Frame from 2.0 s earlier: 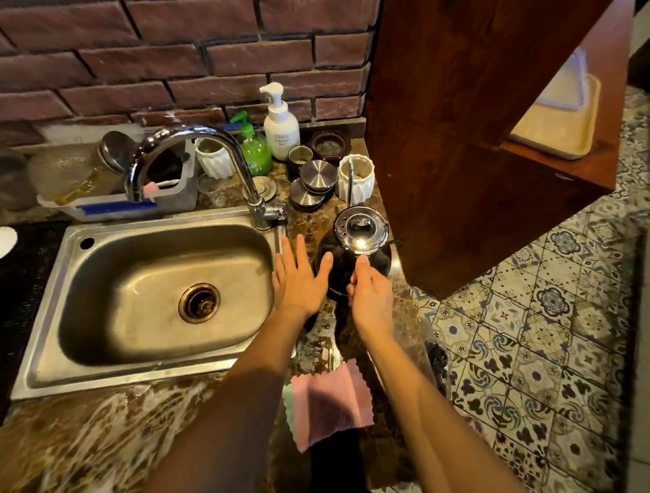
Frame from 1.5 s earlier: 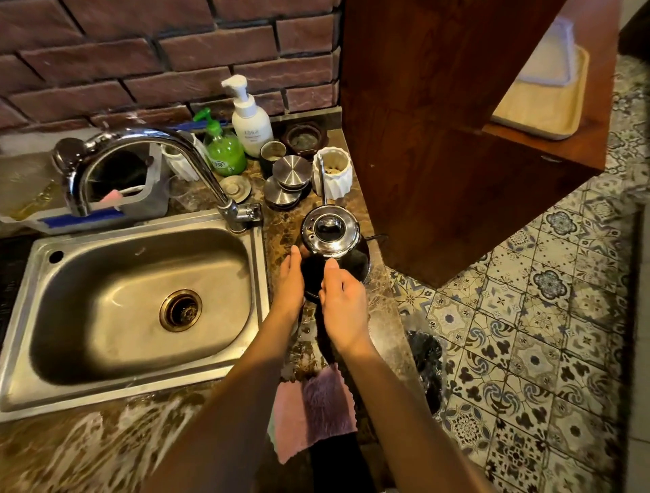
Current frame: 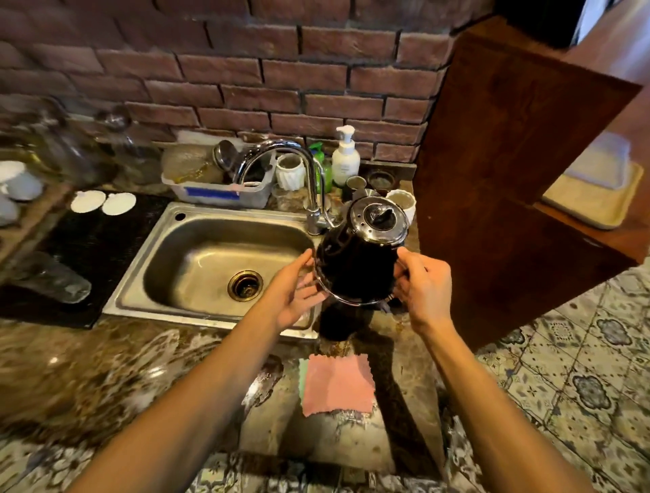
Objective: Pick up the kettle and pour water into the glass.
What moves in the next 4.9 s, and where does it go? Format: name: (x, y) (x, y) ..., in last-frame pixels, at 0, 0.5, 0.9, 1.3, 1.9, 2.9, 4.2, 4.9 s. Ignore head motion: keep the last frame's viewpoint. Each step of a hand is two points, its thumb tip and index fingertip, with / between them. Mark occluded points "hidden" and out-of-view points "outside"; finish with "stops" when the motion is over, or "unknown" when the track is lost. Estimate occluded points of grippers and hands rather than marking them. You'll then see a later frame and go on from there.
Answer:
black gooseneck kettle: (361, 254) (262, 286) (97, 355) outside outside outside outside outside
left hand: (316, 255)/(323, 263) (220, 291)/(228, 293) (61, 361)/(77, 358) outside outside outside/(33, 308) outside/(37, 326) (8, 319)/(45, 336)
right hand: (398, 248)/(394, 282) (288, 257)/(313, 305) (85, 336)/(156, 388) outside outside outside outside outside

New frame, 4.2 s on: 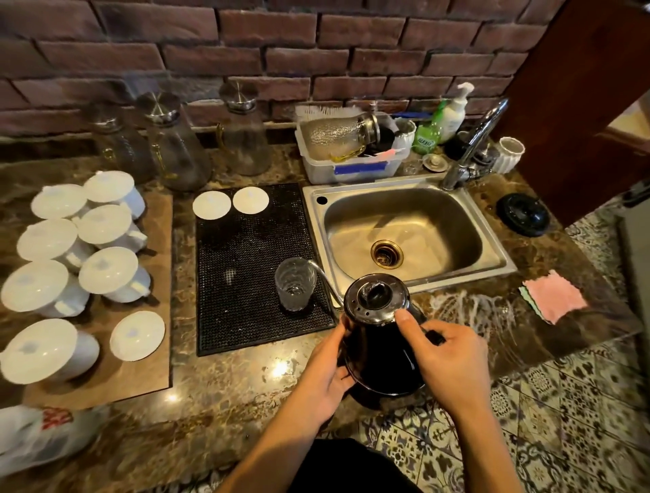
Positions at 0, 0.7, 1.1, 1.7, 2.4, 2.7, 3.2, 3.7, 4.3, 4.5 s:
black gooseneck kettle: (382, 335) (387, 335) (397, 329) (392, 316) (391, 311) (388, 309) (393, 310) (395, 309) (396, 304) (394, 297)
left hand: (352, 318)/(361, 326) (349, 325)/(366, 333) (355, 319)/(376, 326) (357, 310)/(377, 317) (352, 312)/(383, 316) (348, 309)/(379, 313) (354, 311)/(383, 313) (364, 311)/(390, 314) (372, 309)/(402, 312) (364, 308)/(394, 304)
right hand: (400, 312)/(420, 356) (389, 305)/(413, 340) (396, 289)/(415, 322) (390, 275)/(415, 305) (379, 264)/(399, 283) (375, 261)/(392, 275) (381, 261)/(404, 286) (380, 263)/(408, 288) (378, 260)/(405, 281) (369, 254)/(403, 277)

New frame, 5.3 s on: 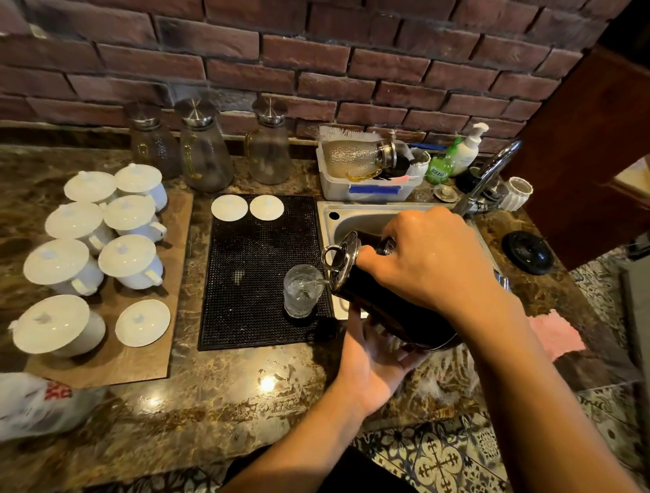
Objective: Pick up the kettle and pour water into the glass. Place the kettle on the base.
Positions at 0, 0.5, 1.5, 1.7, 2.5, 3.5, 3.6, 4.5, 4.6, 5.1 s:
black gooseneck kettle: (394, 294) (399, 295) (401, 296) (396, 301) (377, 334) (555, 417) (598, 444) outside outside outside
left hand: (370, 298)/(400, 302) (372, 301)/(399, 308) (375, 303)/(402, 304) (371, 305)/(398, 309) (344, 320)/(358, 327) (490, 394)/(475, 367) (524, 413)/(508, 384) outside outside outside
right hand: (361, 246)/(408, 259) (357, 243)/(407, 255) (359, 247)/(406, 259) (360, 252)/(402, 271) (400, 309)/(405, 336) outside/(633, 451) outside outside outside outside

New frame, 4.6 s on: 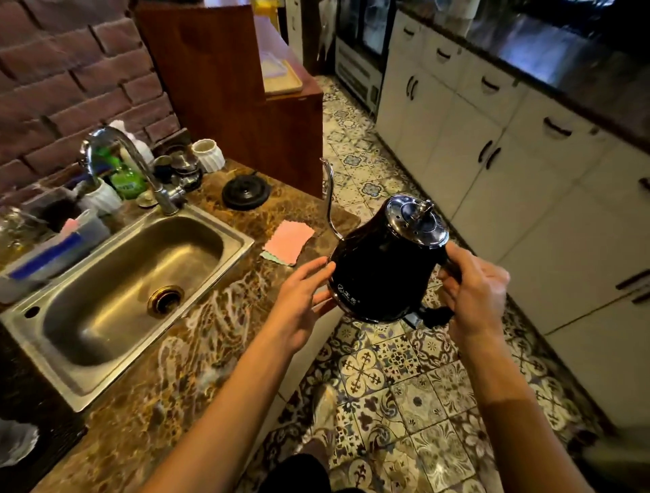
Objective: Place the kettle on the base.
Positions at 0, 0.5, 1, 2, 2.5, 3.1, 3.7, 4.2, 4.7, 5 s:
black gooseneck kettle: (386, 262) (365, 195) (344, 166) (306, 130) (284, 141) (251, 162) (238, 166) (230, 170) (245, 168) (237, 167)
left hand: (336, 267)/(334, 262) (320, 195)/(321, 196) (300, 172)/(301, 172) (278, 145)/(272, 146) (257, 154)/(255, 153) (231, 171)/(236, 172) (222, 174)/(225, 179) (215, 178)/(220, 181) (227, 171)/(224, 182) (222, 175)/(224, 180)
right hand: (447, 244)/(443, 279) (409, 165)/(403, 188) (380, 126)/(375, 148) (332, 85)/(339, 106) (302, 96)/(314, 120) (259, 139)/(267, 151) (239, 147)/(247, 161) (231, 154)/(243, 169) (250, 147)/(256, 161) (238, 148)/(247, 162)

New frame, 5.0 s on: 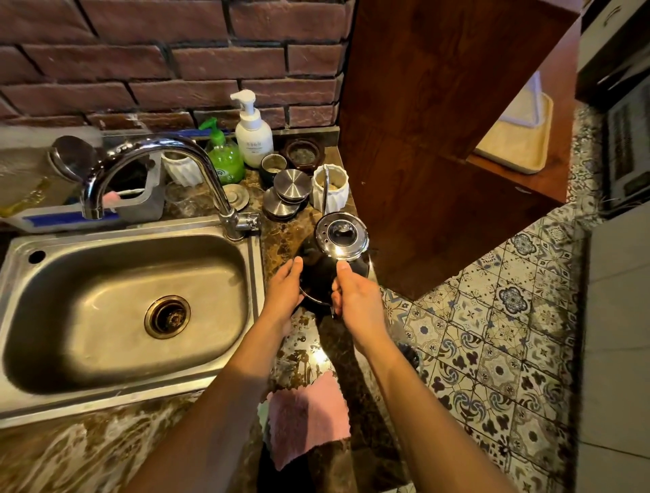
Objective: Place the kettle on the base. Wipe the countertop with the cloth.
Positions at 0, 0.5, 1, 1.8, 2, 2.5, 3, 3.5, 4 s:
pink and green cloth: (307, 419) (307, 419) (307, 419) (307, 419) (307, 419) (311, 462) outside outside (226, 434)
left hand: (302, 261)/(306, 258) (295, 267)/(292, 263) (294, 268)/(294, 269) (300, 265)/(306, 270) (304, 298)/(302, 297) (300, 456)/(292, 449) outside outside (180, 421)/(189, 412)
right hand: (340, 261)/(332, 295) (334, 275)/(324, 309) (333, 268)/(322, 302) (334, 257)/(317, 290) (351, 277)/(337, 301) (327, 444)/(329, 437) outside outside (261, 430)/(236, 415)

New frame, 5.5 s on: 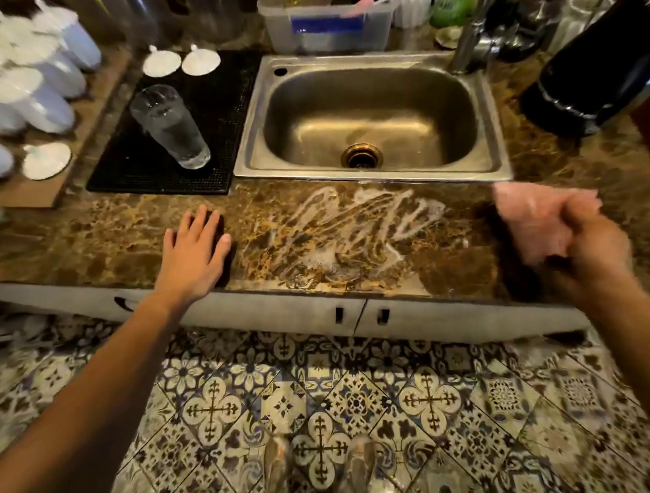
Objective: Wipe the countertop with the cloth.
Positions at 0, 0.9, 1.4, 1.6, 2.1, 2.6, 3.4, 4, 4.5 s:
pink and green cloth: (541, 218) (421, 226) (399, 245) (522, 200) (453, 188) (331, 244) (500, 181) (373, 185) (319, 243)
left hand: (225, 236)/(215, 214) (248, 241)/(235, 209) (244, 239)/(234, 209) (241, 239)/(234, 209) (241, 239)/(234, 209) (241, 238)/(233, 208) (242, 239)/(234, 209) (239, 238)/(233, 208) (236, 237)/(232, 208)
right hand: (561, 199)/(543, 199) (414, 239)/(399, 237) (417, 240)/(397, 236) (537, 194)/(517, 195) (456, 183)/(439, 197) (340, 258)/(332, 252) (496, 169)/(490, 186) (378, 193)/(375, 184) (335, 245)/(324, 253)

